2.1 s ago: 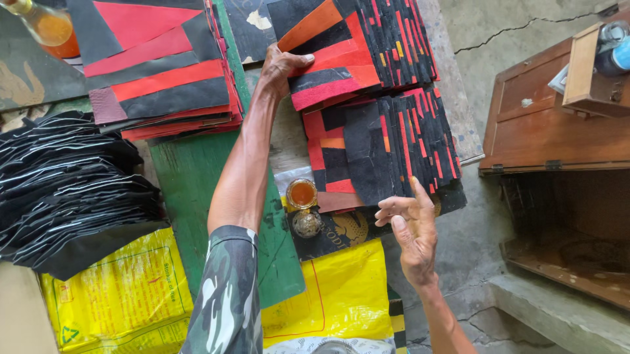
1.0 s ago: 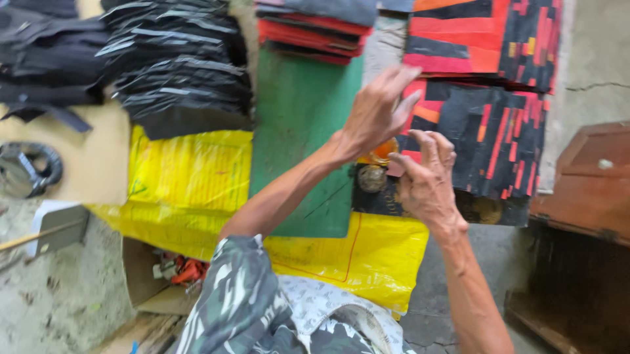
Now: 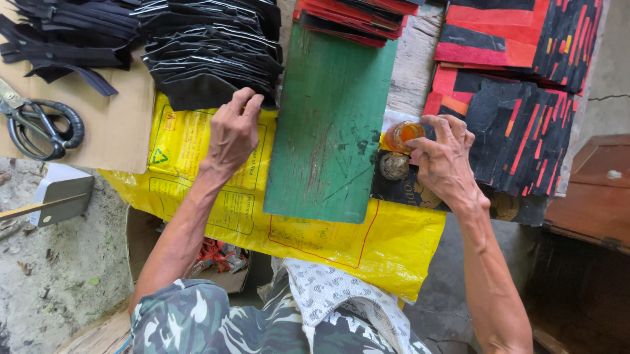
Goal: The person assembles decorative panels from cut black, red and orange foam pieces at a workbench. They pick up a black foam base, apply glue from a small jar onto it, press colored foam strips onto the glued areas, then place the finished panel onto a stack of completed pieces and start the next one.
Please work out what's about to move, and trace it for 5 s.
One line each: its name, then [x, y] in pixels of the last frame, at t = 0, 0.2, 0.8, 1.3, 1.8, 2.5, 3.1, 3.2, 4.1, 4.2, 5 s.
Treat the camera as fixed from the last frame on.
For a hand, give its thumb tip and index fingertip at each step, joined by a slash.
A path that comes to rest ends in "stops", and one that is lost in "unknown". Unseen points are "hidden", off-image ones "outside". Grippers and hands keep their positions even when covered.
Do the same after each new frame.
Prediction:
angular black foam piece: [202, 92] [215, 95] [329, 144] [333, 148] [371, 139] [331, 151] [333, 152] [334, 151] [375, 137] [377, 137] [382, 185]
left hand: [256, 109]/[260, 95] [252, 116]/[252, 104] [312, 145]/[300, 115] [341, 139]/[332, 102] [376, 140]/[376, 109] [280, 156]/[305, 126] [279, 161]/[302, 150] [283, 159]/[305, 148] [382, 112]/[382, 102] [377, 130]/[383, 99] [395, 176]/[406, 131]
right hand: [419, 155]/[409, 147] [422, 155]/[410, 145] [423, 157]/[413, 145] [421, 159]/[420, 147] [391, 186]/[431, 144] [420, 173]/[454, 143] [421, 160]/[410, 147] [421, 159]/[411, 149] [382, 177]/[415, 138] [385, 176]/[418, 138] [430, 165]/[452, 133]

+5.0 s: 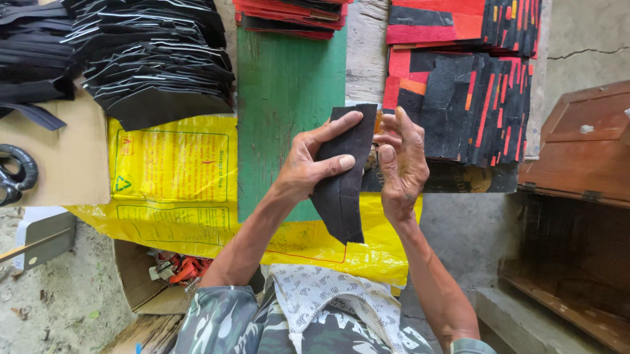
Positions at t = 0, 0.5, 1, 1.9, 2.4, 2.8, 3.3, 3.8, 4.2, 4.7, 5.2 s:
angular black foam piece: [343, 174] [348, 177] [345, 171] [346, 175] [347, 168] [344, 163] [333, 136] [329, 141] [333, 140] [340, 141] [349, 145]
left hand: [353, 163]/[358, 117] [359, 170]/[366, 119] [357, 163]/[361, 111] [358, 165]/[364, 115] [358, 159]/[362, 109] [356, 154]/[356, 103] [336, 152]/[336, 112] [336, 157]/[333, 113] [339, 160]/[343, 121] [346, 164]/[350, 113] [352, 172]/[358, 119]
right hand: [385, 146]/[401, 111] [383, 148]/[391, 115] [376, 161]/[381, 128] [388, 155]/[389, 115] [380, 161]/[381, 122] [383, 172]/[377, 137] [396, 145]/[380, 128] [395, 140]/[381, 134] [390, 145]/[377, 137] [382, 147]/[382, 120] [382, 149]/[381, 113]

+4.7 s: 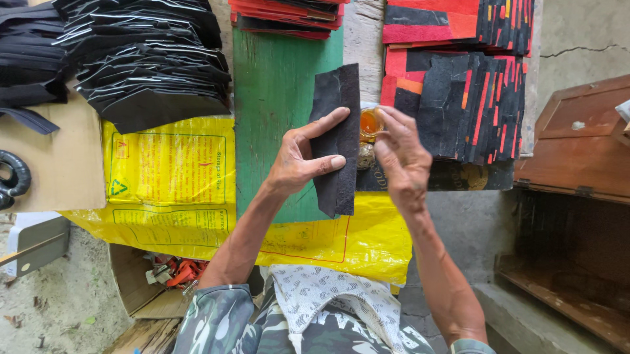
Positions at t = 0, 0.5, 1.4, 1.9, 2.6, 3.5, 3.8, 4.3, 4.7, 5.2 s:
angular black foam piece: [337, 140] [346, 144] [340, 136] [331, 123] [337, 116] [338, 119] [337, 117] [329, 107] [337, 119] [322, 107]
left hand: [343, 163]/[345, 112] [349, 171]/[354, 118] [348, 161]/[350, 109] [343, 147]/[336, 95] [348, 149]/[345, 105] [349, 151]/[346, 106] [349, 148]/[345, 101] [344, 142]/[333, 89] [341, 135]/[340, 117] [334, 131]/[325, 93]
right hand: [379, 145]/[378, 118] [378, 148]/[377, 111] [368, 163]/[368, 126] [378, 172]/[366, 154] [377, 161]/[381, 122] [372, 164]/[370, 128] [369, 169]/[367, 131] [387, 184]/[376, 153] [359, 159]/[401, 118] [386, 141]/[375, 131]

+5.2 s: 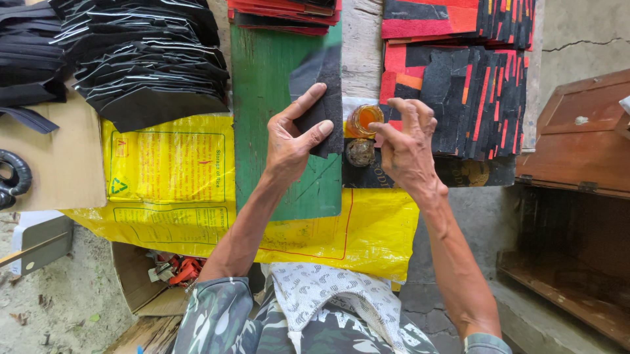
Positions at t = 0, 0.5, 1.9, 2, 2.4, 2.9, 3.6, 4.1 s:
angular black foam piece: [320, 103] [326, 104] [326, 101] [326, 100] [325, 100] [329, 104] [348, 119] [353, 121]
left hand: [332, 127]/[322, 89] [341, 140]/[329, 86] [342, 131]/[327, 77] [343, 132]/[329, 78] [342, 133]/[329, 79] [342, 134]/[333, 80] [349, 159]/[350, 102] [350, 166]/[353, 109]
right hand: [385, 137]/[374, 127] [372, 146]/[368, 120] [362, 166]/[361, 131] [362, 167]/[355, 134] [365, 165]/[362, 127] [370, 158]/[362, 126] [375, 138]/[377, 99] [457, 113]/[495, 52]

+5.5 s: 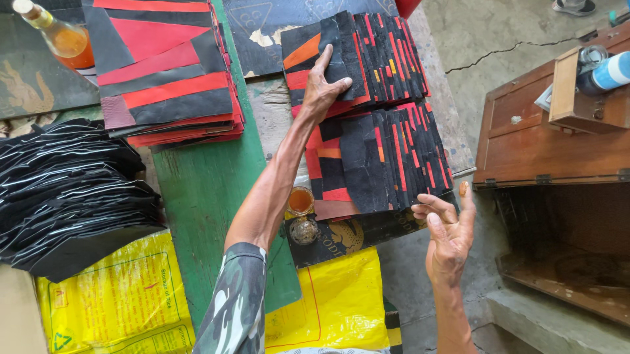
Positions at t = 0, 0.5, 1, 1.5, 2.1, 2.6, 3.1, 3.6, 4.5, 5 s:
angular black foam piece: [344, 57] [342, 59] [338, 59] [336, 82] stops
curved black foam piece: [91, 252] [91, 252] [91, 252] [91, 252] [91, 252] [91, 252] [96, 267] [222, 228] [240, 234] [276, 257]
left hand: [354, 79]/[330, 39] [358, 83]/[332, 37] [354, 93]/[337, 73] [249, 232]/[253, 224] [148, 252]/[136, 236] [140, 258]/[134, 236] [129, 266]/[131, 255] [226, 296]/[214, 262] [243, 241]/[217, 199] [281, 254]/[276, 214]
right hand: [432, 216]/[463, 183] [427, 215]/[456, 181] [422, 216]/[447, 183] [329, 224]/[316, 212] [322, 210]/[306, 207] [325, 210]/[307, 207] [325, 212]/[306, 210] [327, 213]/[307, 208] [321, 210]/[307, 211] [316, 231]/[320, 202]

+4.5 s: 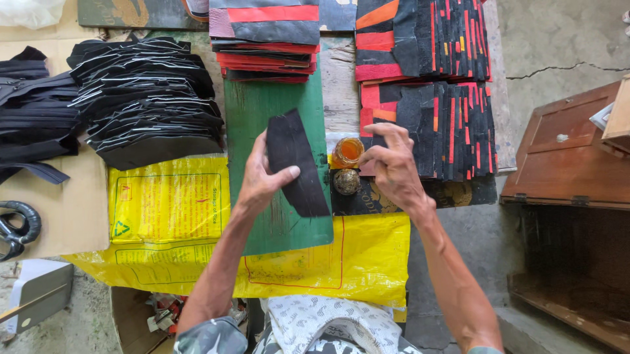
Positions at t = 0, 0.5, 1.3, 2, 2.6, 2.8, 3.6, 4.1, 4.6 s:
curved black foam piece: [296, 163] [328, 187] [338, 195] [332, 181] [330, 178] [334, 186] [325, 167] [327, 154] [327, 147]
left hand: [297, 171]/[280, 130] [332, 186]/[332, 153] [341, 193]/[342, 156] [338, 181]/[333, 144] [336, 177]/[330, 138] [341, 185]/[338, 146] [330, 170]/[322, 130] [329, 177]/[326, 151] [333, 173]/[331, 146]
right hand: [371, 160]/[359, 158] [369, 172]/[378, 146] [365, 170]/[367, 143] [353, 187]/[354, 163] [356, 190]/[353, 158] [363, 174]/[361, 140] [373, 178]/[360, 167] [360, 169]/[353, 160] [355, 166]/[356, 148]

